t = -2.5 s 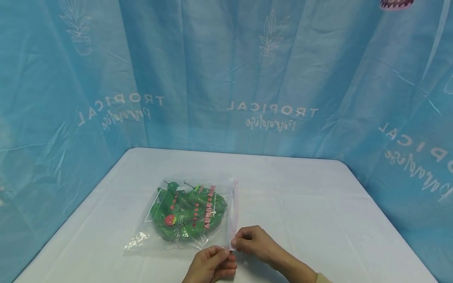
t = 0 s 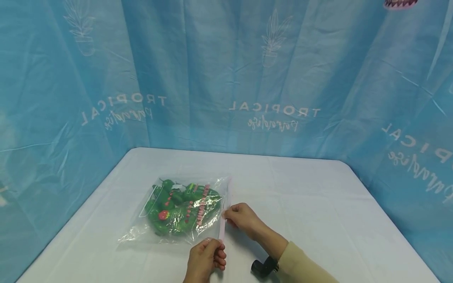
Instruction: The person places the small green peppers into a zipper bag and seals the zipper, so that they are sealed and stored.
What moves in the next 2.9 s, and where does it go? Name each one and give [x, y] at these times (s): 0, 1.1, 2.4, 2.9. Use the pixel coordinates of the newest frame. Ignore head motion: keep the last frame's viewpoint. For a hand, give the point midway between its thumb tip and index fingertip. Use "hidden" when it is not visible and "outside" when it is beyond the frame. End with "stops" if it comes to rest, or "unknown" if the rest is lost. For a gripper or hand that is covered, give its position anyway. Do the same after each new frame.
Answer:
right hand: [221, 217] [225, 201] [227, 181] unknown

